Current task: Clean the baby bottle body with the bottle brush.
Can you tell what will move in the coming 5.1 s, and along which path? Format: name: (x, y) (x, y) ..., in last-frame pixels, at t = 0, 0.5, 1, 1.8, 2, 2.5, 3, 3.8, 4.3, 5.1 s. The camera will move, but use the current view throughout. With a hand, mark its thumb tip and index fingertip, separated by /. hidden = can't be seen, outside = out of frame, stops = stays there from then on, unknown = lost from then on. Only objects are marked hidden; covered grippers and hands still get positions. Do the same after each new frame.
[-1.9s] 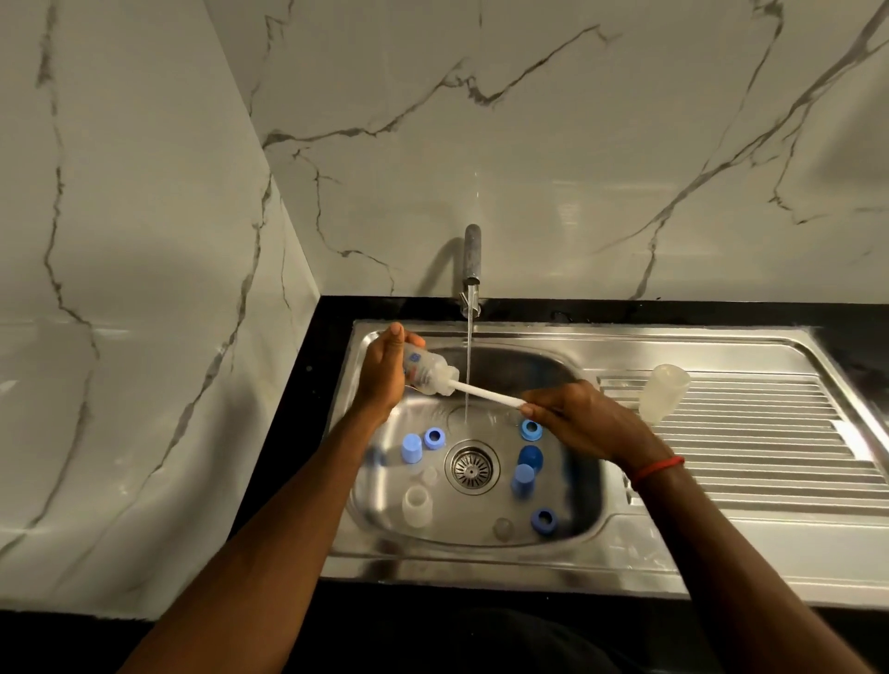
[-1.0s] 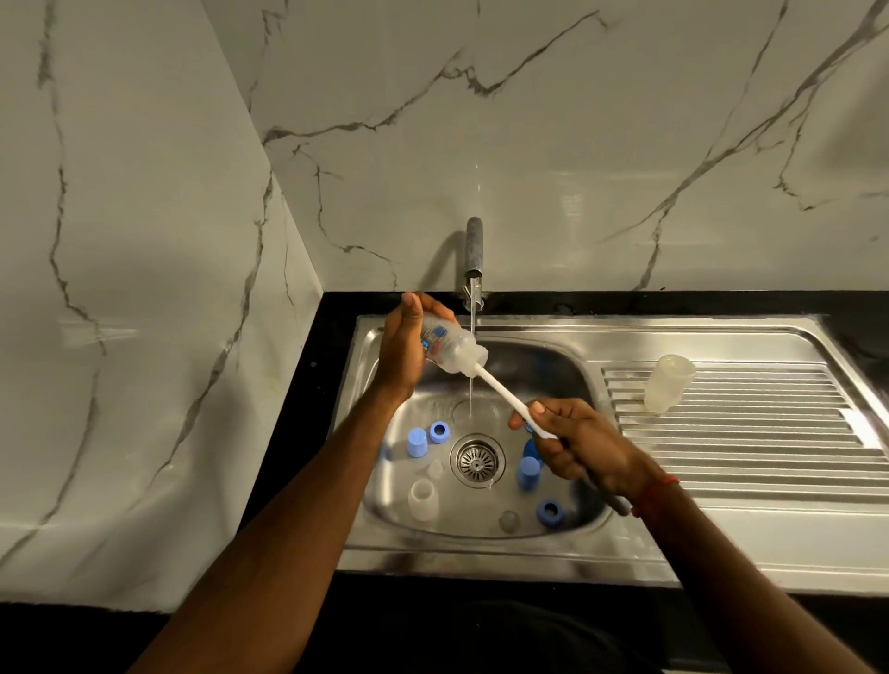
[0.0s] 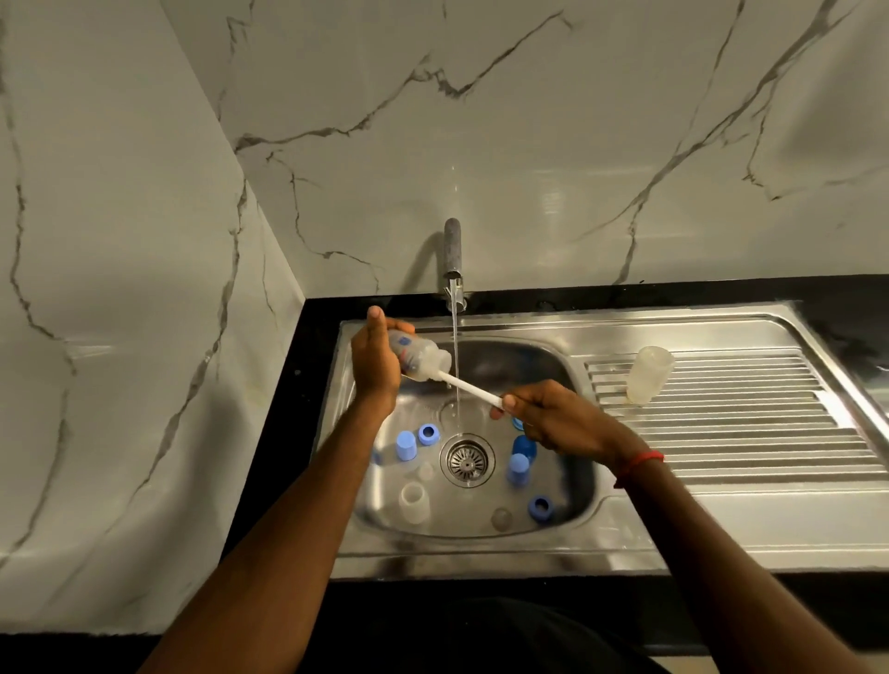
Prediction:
clear baby bottle with colorful print: (417, 354) (425, 366) (432, 386) (422, 371) (410, 374) (415, 368) (415, 373) (421, 367) (421, 362) (415, 368)
white and grey bottle brush: (497, 403) (527, 375) (526, 406) (514, 390) (511, 410) (507, 398) (508, 412) (503, 391) (516, 398) (530, 408)
left hand: (371, 310)/(407, 335) (415, 328)/(416, 348) (416, 343)/(423, 365) (418, 350)/(419, 357) (397, 356)/(397, 362) (438, 359)/(417, 359) (402, 352)/(402, 356) (407, 353)/(418, 363) (406, 339)/(413, 348) (418, 355)/(420, 357)
right hand: (504, 398)/(496, 416) (524, 383)/(522, 370) (518, 402)/(522, 415) (518, 395)/(520, 405) (515, 413)/(516, 426) (511, 404)/(513, 419) (512, 417)/(516, 429) (505, 396)/(510, 407) (521, 408)/(520, 411) (532, 416)/(530, 413)

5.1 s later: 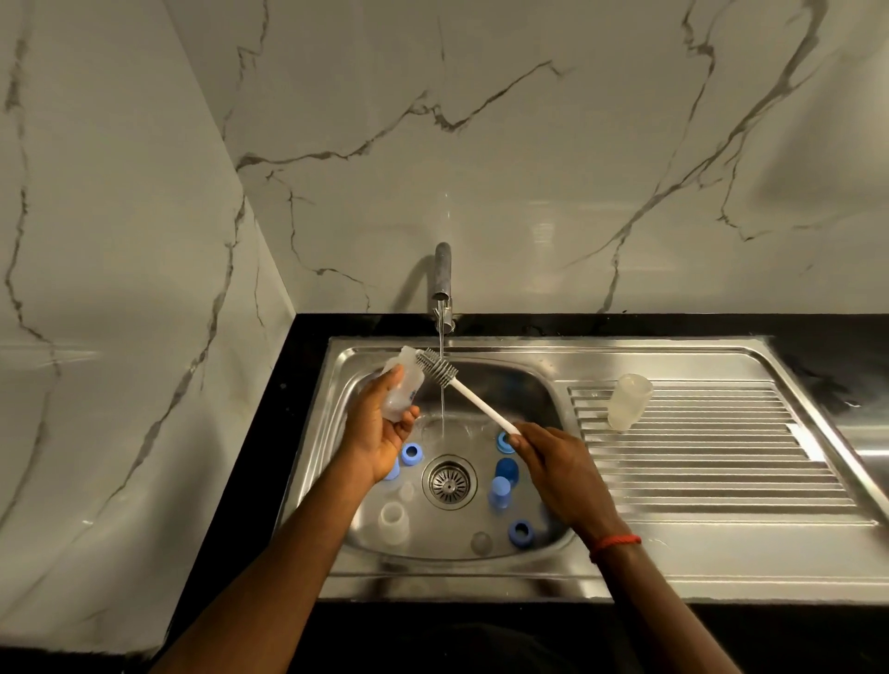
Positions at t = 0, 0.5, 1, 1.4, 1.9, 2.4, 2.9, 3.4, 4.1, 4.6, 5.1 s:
clear baby bottle with colorful print: (400, 385) (405, 388) (405, 388) (411, 385) (402, 379) (408, 385) (394, 388) (395, 397) (400, 394) (375, 382) (407, 405)
white and grey bottle brush: (511, 429) (514, 430) (511, 428) (506, 420) (508, 416) (500, 410) (511, 422) (535, 411) (543, 399) (551, 410) (524, 424)
left hand: (403, 372)/(405, 375) (388, 369)/(418, 386) (390, 365)/(423, 388) (402, 366)/(431, 383) (394, 365)/(427, 374) (401, 366)/(418, 378) (381, 372)/(403, 384) (387, 370)/(390, 372) (392, 366)/(395, 370) (358, 360)/(363, 371) (425, 407)/(397, 373)
right hand: (513, 436)/(511, 435) (516, 439)/(512, 436) (512, 437)/(510, 433) (509, 430)/(507, 420) (513, 424)/(510, 419) (505, 414)/(505, 430) (517, 431)/(513, 439) (538, 421)/(540, 400) (541, 395)/(552, 393) (548, 421)/(555, 404) (520, 429)/(517, 425)

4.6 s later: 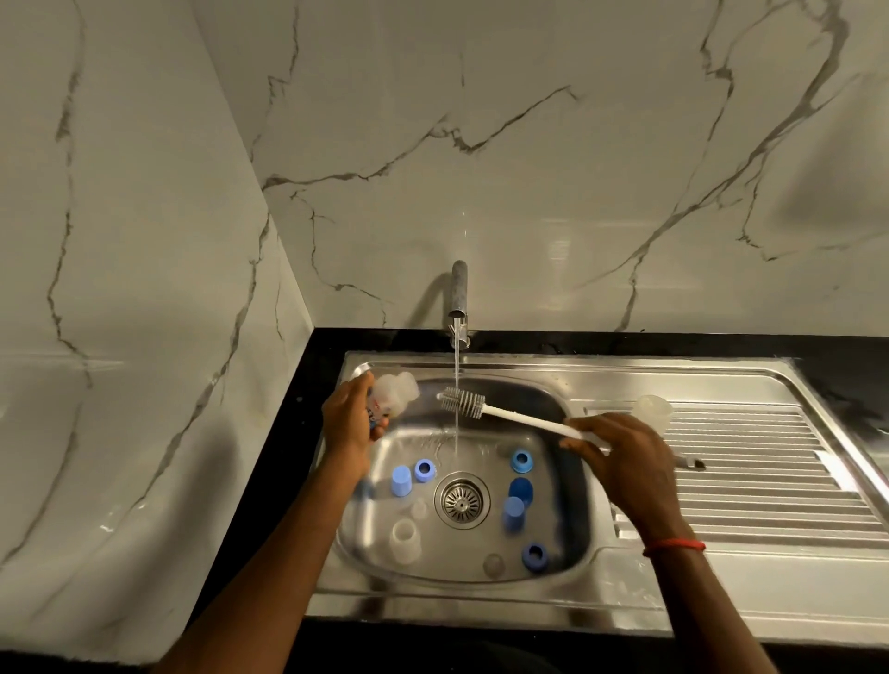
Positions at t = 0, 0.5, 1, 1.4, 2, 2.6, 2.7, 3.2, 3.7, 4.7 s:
clear baby bottle with colorful print: (390, 397) (422, 422) (429, 403) (424, 411) (406, 392) (444, 398) (444, 400) (455, 376) (449, 371) (458, 367)
white and grey bottle brush: (567, 431) (540, 444) (528, 439) (522, 435) (505, 436) (510, 436) (505, 438) (532, 449) (521, 449) (530, 450)
left hand: (374, 375)/(379, 387) (439, 425)/(412, 389) (435, 396)/(419, 369) (435, 407)/(410, 394) (400, 383)/(429, 389) (447, 376)/(442, 391) (443, 377)/(441, 388) (465, 371)/(449, 356) (461, 386)/(455, 354) (467, 377)/(459, 345)
right hand: (564, 442)/(571, 425) (535, 449)/(532, 445) (530, 452)/(526, 442) (525, 450)/(523, 439) (506, 444)/(504, 439) (509, 447)/(512, 461) (502, 449)/(504, 458) (528, 456)/(524, 455) (518, 455)/(516, 450) (526, 461)/(524, 453)

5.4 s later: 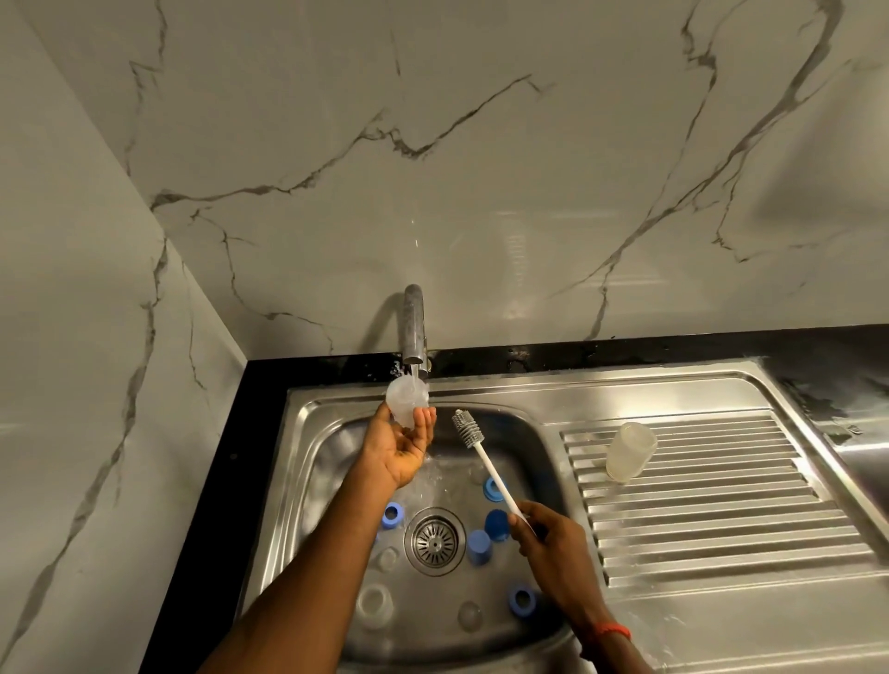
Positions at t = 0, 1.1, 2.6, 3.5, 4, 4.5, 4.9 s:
clear baby bottle with colorful print: (407, 399) (415, 400) (408, 421) (390, 538) (449, 473) (568, 462) (633, 483)
white and grey bottle brush: (513, 507) (517, 506) (513, 515) (533, 541) (536, 569) (516, 596) (525, 594)
left hand: (399, 393)/(432, 411) (431, 420)/(414, 379) (423, 434)/(405, 401) (429, 513)/(407, 525) (467, 458)/(457, 446) (591, 494)/(571, 443) (651, 522)/(634, 454)
right hand: (507, 518)/(504, 512) (508, 518)/(508, 502) (506, 521)/(504, 513) (526, 550)/(525, 536) (533, 580)/(532, 570) (517, 611)/(515, 604) (532, 608)/(527, 600)

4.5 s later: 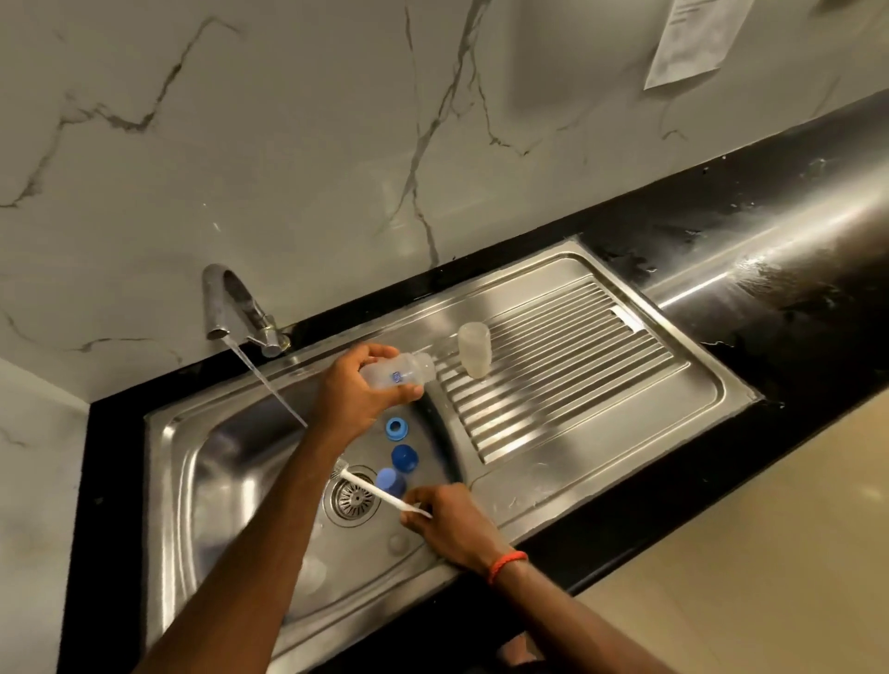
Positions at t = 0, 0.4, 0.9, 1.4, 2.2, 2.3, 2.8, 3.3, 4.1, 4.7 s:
clear baby bottle with colorful print: (396, 372) (469, 370) (491, 380) (501, 386) stops
white and grey bottle brush: (399, 503) (409, 498) (414, 484) (417, 481) (398, 468) (395, 463) (372, 463) (363, 466) (339, 416) (369, 422)
small plain translucent baby bottle: (310, 575) (310, 575) (310, 575) (310, 575) (310, 575) (310, 575) (310, 575) (299, 534) (272, 409) (262, 393)
left hand: (419, 391)/(395, 355) (488, 396)/(464, 347) (508, 409)/(498, 353) (517, 417)/(502, 353) (397, 399)/(384, 375) (365, 410)/(358, 395) (304, 540)/(283, 522) (304, 554)/(293, 517) (292, 421)/(269, 392) (279, 406)/(254, 375)
right hand: (400, 514)/(402, 510) (414, 506)/(414, 502) (406, 487)/(407, 478) (410, 479)/(409, 476) (395, 475)/(399, 477) (393, 471)/(396, 476) (368, 471)/(368, 473) (358, 474)/(361, 471) (336, 425)/(335, 420) (364, 427)/(368, 420)

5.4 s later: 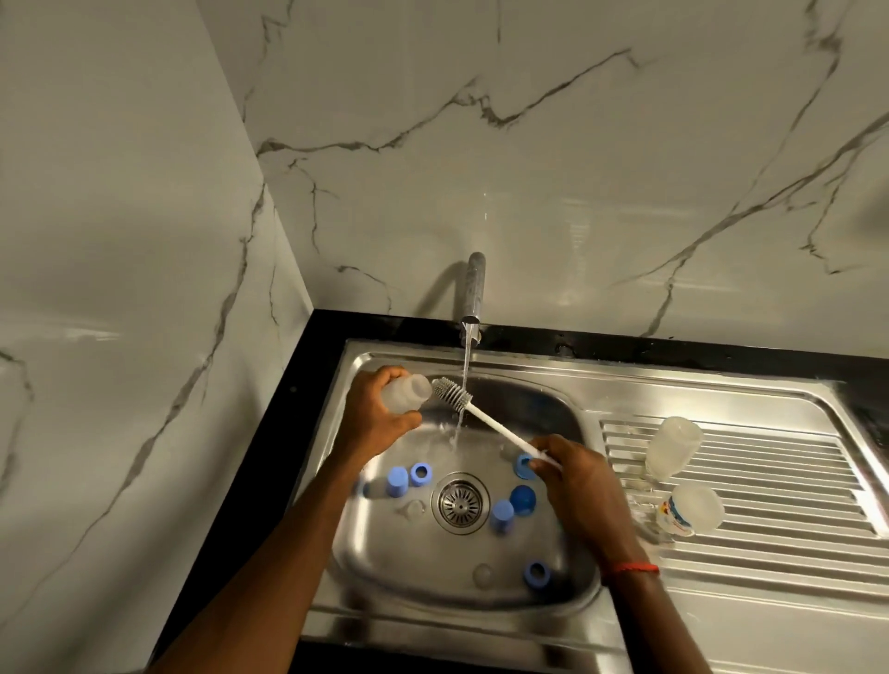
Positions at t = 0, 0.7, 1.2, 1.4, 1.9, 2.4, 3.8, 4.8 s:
white and grey bottle brush: (531, 450) (534, 448) (539, 445) (525, 476) (555, 444) (529, 493) (525, 518) (538, 515)
small plain translucent baby bottle: (406, 395) (432, 444) (432, 428) (431, 442) (442, 446) (435, 458) (423, 477) (397, 463)
left hand: (420, 422)/(409, 384) (433, 471)/(443, 423) (435, 456)/(443, 406) (431, 468)/(442, 419) (441, 474)/(454, 427) (431, 482)/(449, 438) (412, 505)/(433, 454) (385, 490)/(416, 443)
right hand: (532, 460)/(532, 450) (532, 453)/(522, 440) (525, 460)/(532, 439) (505, 474)/(514, 475) (547, 461)/(546, 434) (526, 494)/(530, 499) (527, 513)/(534, 544) (541, 526)/(542, 526)

